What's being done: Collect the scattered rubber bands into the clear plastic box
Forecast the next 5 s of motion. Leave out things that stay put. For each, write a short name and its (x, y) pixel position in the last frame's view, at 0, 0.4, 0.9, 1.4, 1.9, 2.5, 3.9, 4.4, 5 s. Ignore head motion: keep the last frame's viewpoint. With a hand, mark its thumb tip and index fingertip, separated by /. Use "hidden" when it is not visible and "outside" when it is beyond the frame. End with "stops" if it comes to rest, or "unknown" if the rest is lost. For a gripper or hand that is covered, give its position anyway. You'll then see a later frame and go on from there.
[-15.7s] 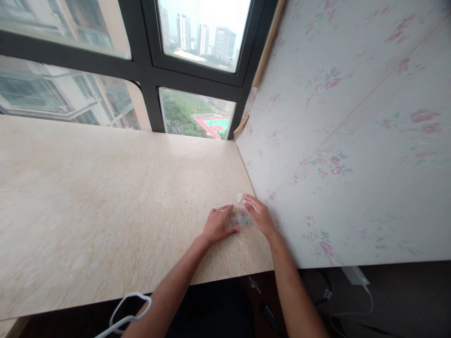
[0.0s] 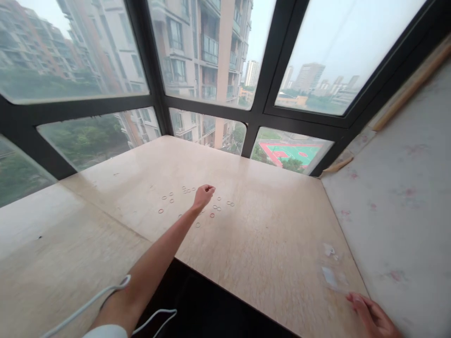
small rubber band: hidden hidden hidden hidden hidden hidden (239, 206) (324, 260) hidden
left hand: (214, 189)/(215, 191) (282, 242)/(284, 242) (283, 244)/(284, 245) (282, 242)/(282, 242) (279, 251)/(280, 251) (256, 264)/(258, 263) (242, 207)/(240, 210) (323, 259)/(324, 261) (255, 252)/(248, 263)
right hand: (355, 295)/(352, 298) (358, 297)/(350, 302) (364, 297)/(351, 306) (367, 296)/(356, 287) (363, 295)/(350, 289) (350, 294)/(349, 287) (341, 307)/(342, 329) (340, 307)/(342, 331) (320, 288)/(314, 304)

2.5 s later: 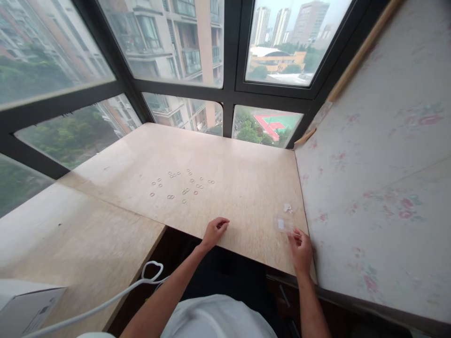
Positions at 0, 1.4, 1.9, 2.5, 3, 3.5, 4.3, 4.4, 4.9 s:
small rubber band: hidden (213, 184) (278, 215) hidden hidden hidden hidden hidden hidden
small dark rubber band: (209, 181) (209, 181) (209, 181) (209, 181) (209, 184) (208, 187) (209, 192) (213, 194) (276, 214)
left hand: (226, 224)/(228, 223) (215, 185)/(215, 187) (276, 214)/(278, 215) (226, 216)/(220, 223) (228, 221)/(219, 231) (227, 222)/(217, 230) (227, 219)/(219, 228) stops
right hand: (290, 233)/(294, 229) (280, 241)/(280, 253) (281, 242)/(281, 254) (266, 232)/(262, 242) (208, 186)/(208, 183) (207, 191)/(208, 188) (207, 198)/(210, 195) (212, 198)/(213, 197) (274, 213)/(276, 216)

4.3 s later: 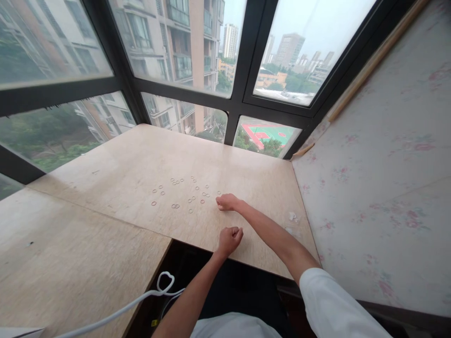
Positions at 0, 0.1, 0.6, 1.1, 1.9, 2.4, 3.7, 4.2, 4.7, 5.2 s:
small dark rubber band: (217, 200) (222, 203) (288, 223) (293, 228) hidden hidden hidden hidden hidden hidden
thin rubber band: hidden hidden hidden hidden hidden (193, 199) (279, 215) (282, 218) hidden hidden
left hand: (240, 229)/(233, 238) (240, 228)/(233, 238) (241, 228)/(233, 236) (241, 229)/(232, 237) (191, 202)/(193, 200) (193, 199)/(191, 200) (277, 217)/(276, 217) (281, 220)/(281, 219) (242, 211)/(234, 217) (229, 209)/(224, 215)
right hand: (216, 206)/(218, 204) (221, 207)/(222, 206) (288, 222)/(288, 224) (294, 228)/(292, 228) (287, 251)/(290, 270) (292, 252)/(287, 265) (288, 249)/(282, 260) (288, 250)/(283, 262) (285, 251)/(283, 263) (239, 202)/(238, 210)

